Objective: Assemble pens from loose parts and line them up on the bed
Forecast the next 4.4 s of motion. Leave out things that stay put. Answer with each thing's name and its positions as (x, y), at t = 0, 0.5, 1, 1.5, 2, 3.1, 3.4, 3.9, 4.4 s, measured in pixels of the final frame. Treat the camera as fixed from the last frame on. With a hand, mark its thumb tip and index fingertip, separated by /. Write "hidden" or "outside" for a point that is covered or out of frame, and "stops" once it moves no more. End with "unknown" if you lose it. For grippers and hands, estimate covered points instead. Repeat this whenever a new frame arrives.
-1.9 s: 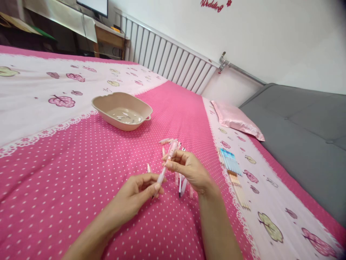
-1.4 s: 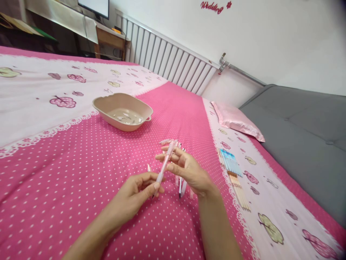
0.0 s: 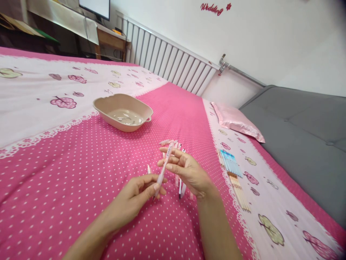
pink pen: (164, 168) (164, 168) (162, 168) (162, 169) (162, 170) (161, 171) (160, 172) (157, 173) (144, 155)
left hand: (163, 184)/(168, 186) (163, 184)/(168, 185) (163, 184)/(167, 188) (161, 183)/(167, 187) (164, 186)/(166, 188) (165, 192)/(158, 195) (164, 194)/(157, 197) (164, 189)/(156, 191) (157, 179)/(152, 172)
right hand: (165, 166)/(161, 149) (163, 168)/(161, 150) (163, 168)/(160, 151) (165, 167)/(159, 149) (160, 171)/(159, 153) (160, 174)/(156, 157) (159, 178)/(156, 162) (154, 173)/(155, 159) (148, 186)/(150, 177)

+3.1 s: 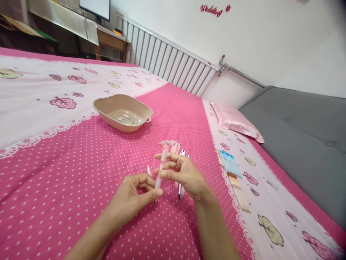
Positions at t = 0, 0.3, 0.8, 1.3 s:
pink pen: (161, 172) (160, 173) (156, 173) (144, 155)
left hand: (165, 193)/(158, 195) (164, 195)/(156, 197) (163, 190)/(155, 191) (157, 179)/(152, 172)
right hand: (159, 175)/(156, 157) (159, 178)/(155, 163) (154, 173)/(155, 160) (148, 186)/(149, 177)

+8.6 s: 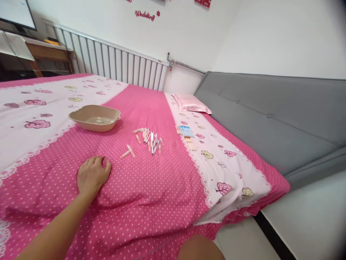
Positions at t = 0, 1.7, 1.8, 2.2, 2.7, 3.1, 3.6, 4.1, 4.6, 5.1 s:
translucent pink pen grip section: (125, 154) (125, 154) (125, 154) (125, 154) (129, 154) (132, 154) (136, 155) (136, 154) (134, 145) (145, 146)
pink patterned pen barrel: (131, 150) (131, 150) (131, 150) (131, 150) (131, 150) (139, 148) (139, 151) stops
white pen refill: (152, 147) (152, 147) (152, 147) (152, 147) (152, 147) (152, 147) (152, 147) (150, 147) (152, 135) (152, 128)
left hand: (109, 161)/(103, 159) (107, 162)/(103, 159) (108, 163)/(103, 159) (108, 163)/(103, 159) (129, 150)/(127, 153) (140, 148)/(137, 150) (131, 152)/(132, 158) (139, 155)/(134, 161) (136, 146)/(134, 150) (146, 151)/(145, 147)

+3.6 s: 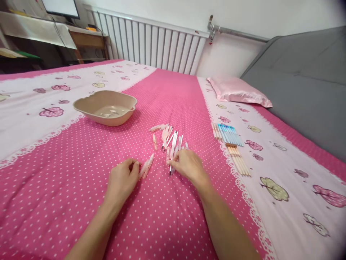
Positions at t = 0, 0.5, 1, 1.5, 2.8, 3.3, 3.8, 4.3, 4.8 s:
translucent pink pen grip section: (143, 170) (145, 169) (139, 158) (156, 166) (153, 166) (148, 164) (126, 156) stops
pink patterned pen barrel: (148, 165) (148, 165) (148, 165) (148, 165) (148, 165) (148, 165) (148, 165) (151, 162) (154, 160)
white pen refill: (171, 161) (167, 160) (173, 142) (173, 137) (156, 146) (144, 152) (123, 144) stops
left hand: (139, 162)/(140, 169) (149, 170)/(142, 176) (143, 158)/(142, 160) (158, 172)/(159, 164) (156, 171)/(156, 163) (152, 169)/(152, 161) (132, 159)/(129, 153) (133, 159)/(130, 155) (134, 160)/(132, 155)
right hand: (169, 161)/(175, 164) (166, 161)/(176, 169) (172, 145)/(172, 142) (175, 142)/(196, 114) (161, 154)/(167, 125) (160, 155)/(150, 139) (165, 154)/(155, 146) (156, 172)/(149, 178) (161, 159)/(156, 158)

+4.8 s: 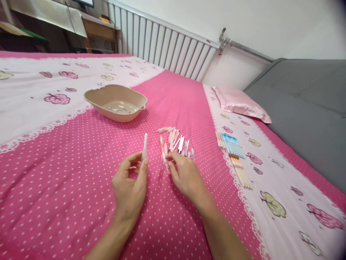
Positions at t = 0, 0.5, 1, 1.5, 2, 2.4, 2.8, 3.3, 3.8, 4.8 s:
translucent pink pen grip section: (144, 155) (147, 157) (167, 167) (171, 171) (170, 170) stops
pink patterned pen barrel: (165, 162) (165, 159) (202, 139) (196, 138) (190, 140) (184, 142) (180, 146) (178, 147) stops
white pen refill: (145, 144) (149, 145) (172, 154) (178, 160) (177, 159) (174, 161) hidden hidden hidden hidden
left hand: (148, 160)/(144, 154) (150, 160)/(146, 155) (168, 171)/(166, 166) (172, 175)/(172, 170) (171, 175)/(171, 170) (171, 175)/(170, 169) (170, 173)/(169, 167) stops
right hand: (171, 162)/(166, 160) (168, 164)/(171, 170) (193, 142)/(190, 142) (190, 144)/(185, 139) (183, 148)/(179, 143) (179, 151)/(174, 147) (175, 154)/(169, 149) (174, 155)/(168, 149) (173, 156)/(171, 157) (176, 157)/(174, 140)

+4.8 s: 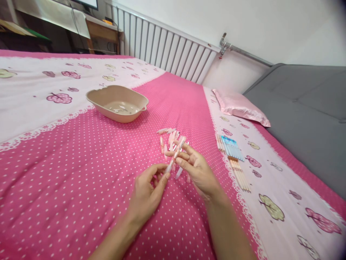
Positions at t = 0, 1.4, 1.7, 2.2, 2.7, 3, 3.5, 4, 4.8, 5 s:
right hand: (176, 158)/(175, 141) (176, 157)/(174, 143) (174, 158)/(172, 145) (171, 160)/(173, 147) (175, 156)/(172, 143) (173, 157)/(170, 144) (170, 160)/(171, 148) (176, 154)/(172, 143) (169, 160)/(171, 148) (171, 158)/(172, 147)

